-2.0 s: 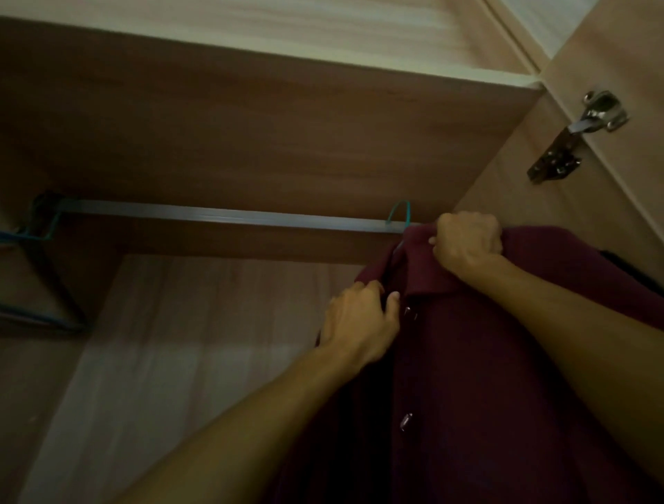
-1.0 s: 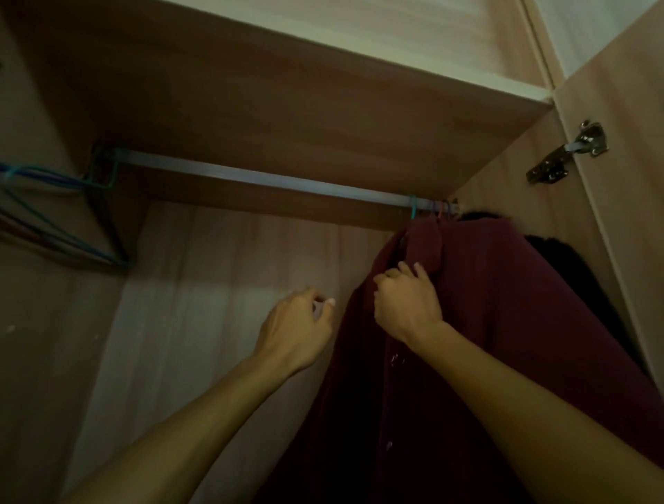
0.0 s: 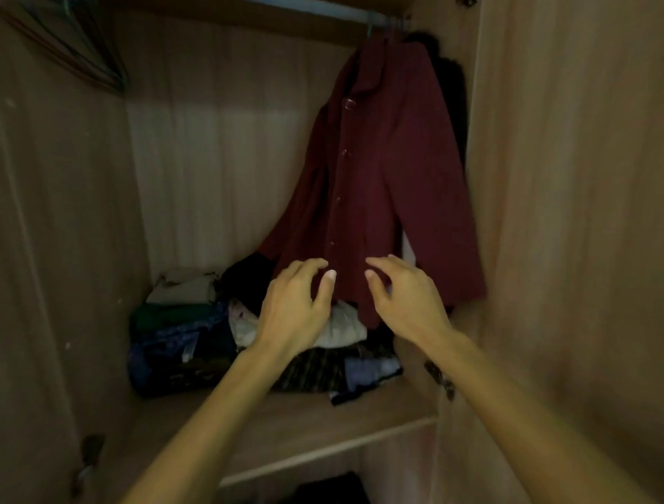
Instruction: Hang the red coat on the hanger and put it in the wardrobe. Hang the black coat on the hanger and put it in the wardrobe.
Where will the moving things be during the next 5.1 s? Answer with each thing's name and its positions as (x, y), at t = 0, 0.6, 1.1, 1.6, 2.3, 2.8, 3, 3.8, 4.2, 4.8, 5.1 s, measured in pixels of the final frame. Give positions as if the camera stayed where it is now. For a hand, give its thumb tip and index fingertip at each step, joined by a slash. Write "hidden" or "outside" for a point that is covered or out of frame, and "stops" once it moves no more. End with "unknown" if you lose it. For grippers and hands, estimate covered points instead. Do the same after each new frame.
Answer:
left hand: (332, 270)/(326, 258) outside unknown
right hand: (370, 273)/(367, 260) outside unknown

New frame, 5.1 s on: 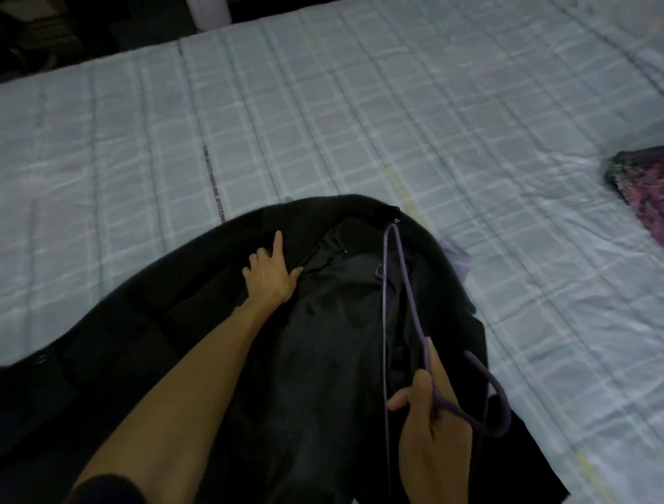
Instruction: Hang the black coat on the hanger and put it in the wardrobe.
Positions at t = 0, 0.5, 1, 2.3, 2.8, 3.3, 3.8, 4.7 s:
black coat: (285, 369) (249, 394) hidden hidden hidden hidden hidden hidden
purple hanger: (413, 374) (411, 439) hidden hidden hidden hidden hidden hidden
left hand: (301, 268)/(274, 232) (256, 250)/(241, 262) unknown
right hand: (424, 370)/(420, 336) (419, 445)/(380, 454) unknown

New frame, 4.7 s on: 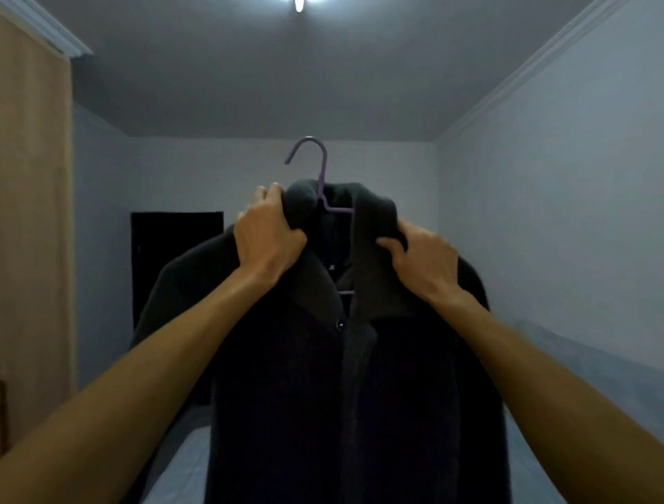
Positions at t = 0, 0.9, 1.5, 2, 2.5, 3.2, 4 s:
black coat: (342, 374) (394, 405) (324, 460) outside hidden hidden hidden
purple hanger: (324, 213) (373, 239) (316, 242) (17, 225) hidden hidden hidden
left hand: (292, 229)/(283, 207) (362, 255)/(339, 241) (303, 259)/(268, 232) outside unknown
right hand: (382, 235)/(388, 222) (445, 265)/(455, 243) (346, 266)/(364, 259) (194, 307)/(210, 265) unknown

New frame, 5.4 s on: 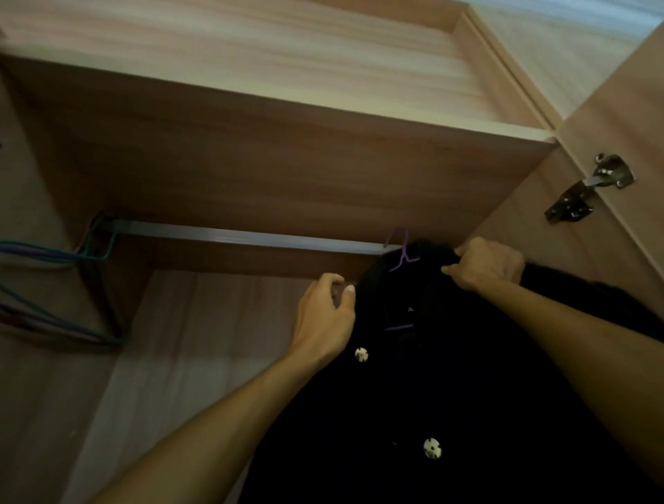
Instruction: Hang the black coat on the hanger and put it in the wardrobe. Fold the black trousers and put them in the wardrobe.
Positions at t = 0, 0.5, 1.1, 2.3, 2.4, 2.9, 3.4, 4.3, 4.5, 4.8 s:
black coat: (436, 405) (441, 393) (469, 462) outside outside outside outside outside outside hidden
purple hanger: (404, 260) (410, 266) (399, 274) (398, 262) (398, 262) (398, 262) hidden hidden hidden hidden
left hand: (350, 280)/(348, 278) (349, 285)/(350, 280) (343, 352)/(344, 346) outside outside unknown
right hand: (441, 260)/(458, 249) (441, 265)/(458, 268) (427, 285)/(438, 266) outside outside unknown

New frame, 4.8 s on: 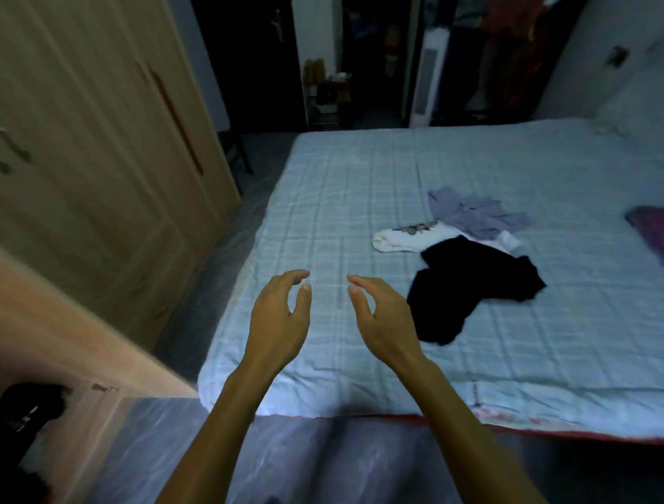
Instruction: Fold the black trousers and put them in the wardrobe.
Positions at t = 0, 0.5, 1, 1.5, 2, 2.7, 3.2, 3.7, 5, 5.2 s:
black trousers: (467, 279) (467, 279) (467, 279) (467, 279) (456, 281) (489, 251) (555, 228) (549, 175) (545, 77) (544, 42)
left hand: (305, 283)/(310, 270) (445, 254)/(447, 245) (501, 228)/(501, 223) (544, 242)/(537, 240) (498, 257)/(493, 248) (520, 229)/(512, 221) (556, 173)/(560, 169) (572, 103)/(570, 89) outside outside
right hand: (352, 286)/(346, 277) (475, 273)/(468, 268) (527, 242)/(521, 240) (558, 253)/(552, 254) (517, 271)/(541, 277) (527, 192)/(521, 195) (589, 118)/(600, 114) (594, 85)/(585, 89) outside outside

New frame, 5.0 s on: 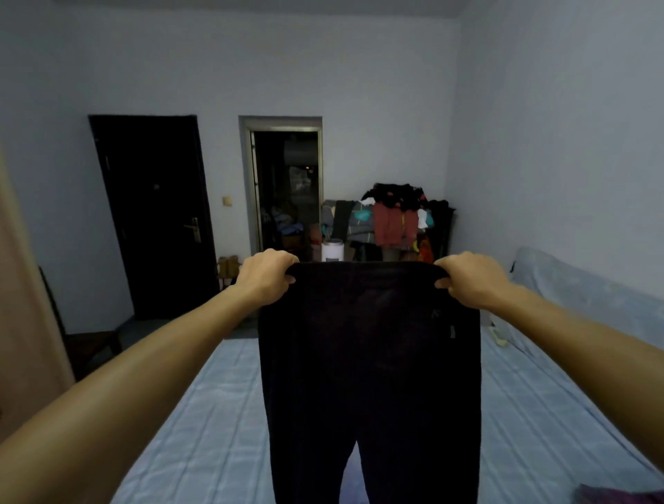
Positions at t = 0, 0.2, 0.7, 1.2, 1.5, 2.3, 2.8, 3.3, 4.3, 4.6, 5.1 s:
black trousers: (368, 400) (365, 343) (358, 293) outside outside outside outside outside outside outside outside
left hand: (292, 274)/(298, 271) (295, 227)/(300, 225) (280, 181)/(288, 174) outside outside unknown
right hand: (441, 280)/(438, 281) (428, 223)/(429, 224) (456, 185)/(452, 181) outside outside unknown

